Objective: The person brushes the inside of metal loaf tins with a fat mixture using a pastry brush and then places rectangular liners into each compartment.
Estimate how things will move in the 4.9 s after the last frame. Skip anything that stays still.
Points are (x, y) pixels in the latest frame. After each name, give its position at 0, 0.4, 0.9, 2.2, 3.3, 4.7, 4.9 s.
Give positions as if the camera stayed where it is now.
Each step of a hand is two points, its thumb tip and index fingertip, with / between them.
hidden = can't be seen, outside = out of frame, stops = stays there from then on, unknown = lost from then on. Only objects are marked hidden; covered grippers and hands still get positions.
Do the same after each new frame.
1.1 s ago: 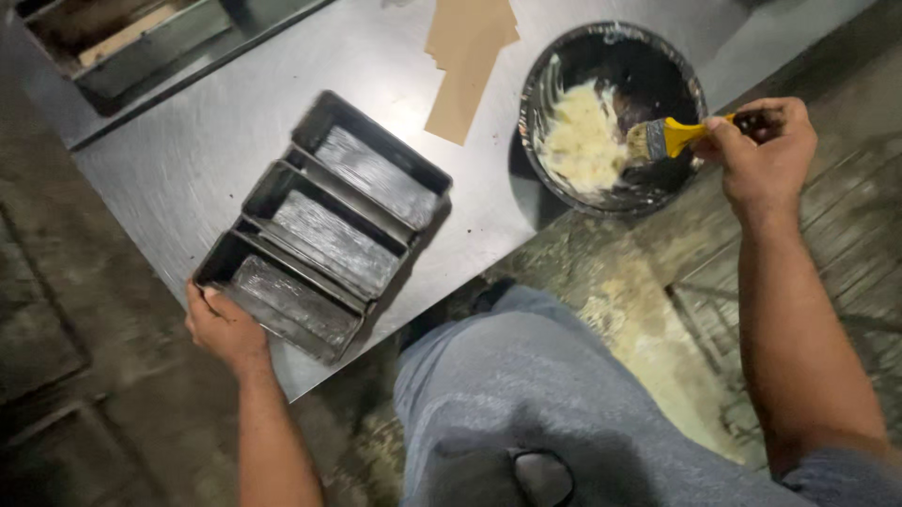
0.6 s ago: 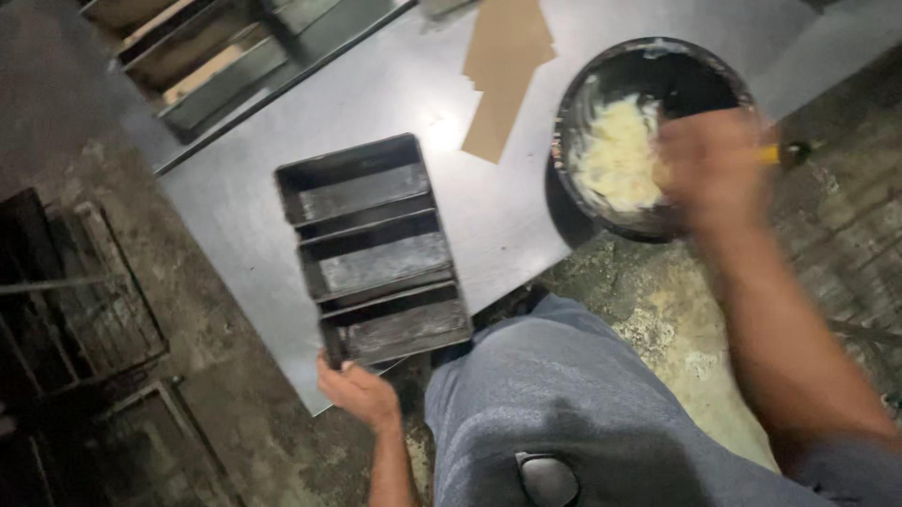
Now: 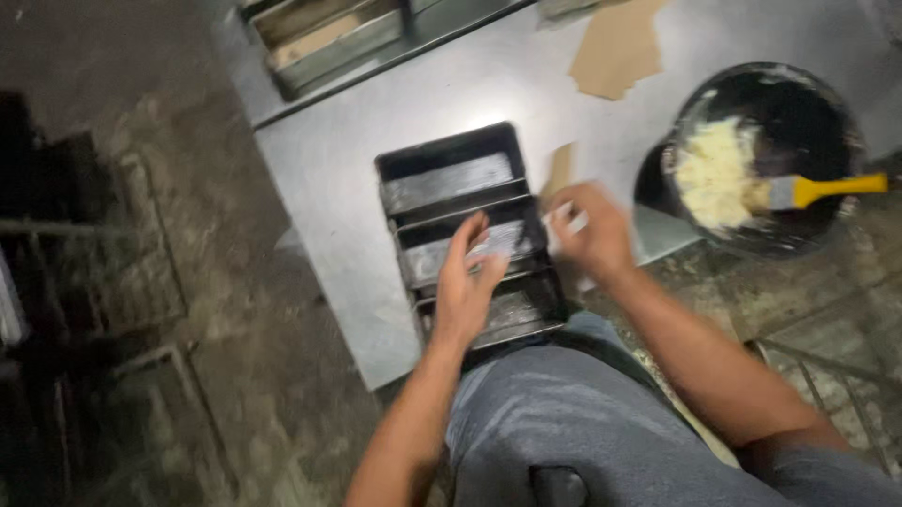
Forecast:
brown rectangular paper liner: (558, 177) (550, 248) (468, 209) (438, 168) stops
brown rectangular paper liner: hidden hidden hidden hidden (591, 81) (460, 246) (463, 246)
left hand: (492, 264)/(476, 232) (512, 263)/(519, 253) (400, 221)/(393, 213) (440, 233)/(393, 206) (446, 186)/(442, 179) (426, 255)/(413, 257) (430, 262)/(411, 250)
right hand: (552, 214)/(553, 208) (547, 269)/(549, 194) (522, 203)/(526, 198) (474, 219)/(492, 184) (608, 79)/(617, 80) (505, 234)/(515, 231) (511, 243)/(525, 225)

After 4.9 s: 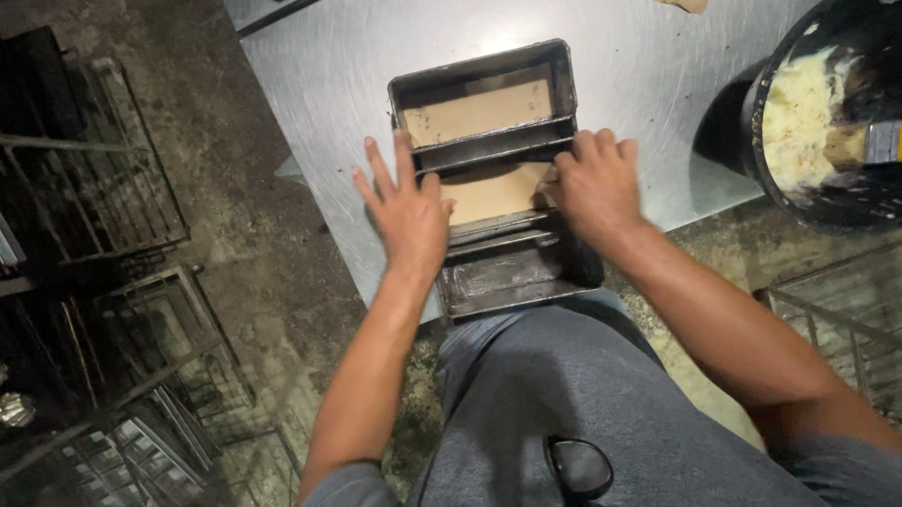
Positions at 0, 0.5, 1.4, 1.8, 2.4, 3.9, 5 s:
brown rectangular paper liner: (495, 192) (481, 184) (480, 172) stops
brown rectangular paper liner: hidden hidden hidden outside (568, 182) (497, 241) (497, 241)
left hand: (453, 205)/(431, 189) (484, 258)/(435, 209) (465, 250)/(427, 206) (391, 247)/(373, 230) (527, 225)/(541, 205) (480, 307)/(452, 255) (440, 244)/(404, 219)
right hand: (548, 186)/(567, 165) (513, 235)/(541, 186) outside outside (571, 244)/(585, 169) (559, 295)/(566, 240) (591, 235)/(612, 193)

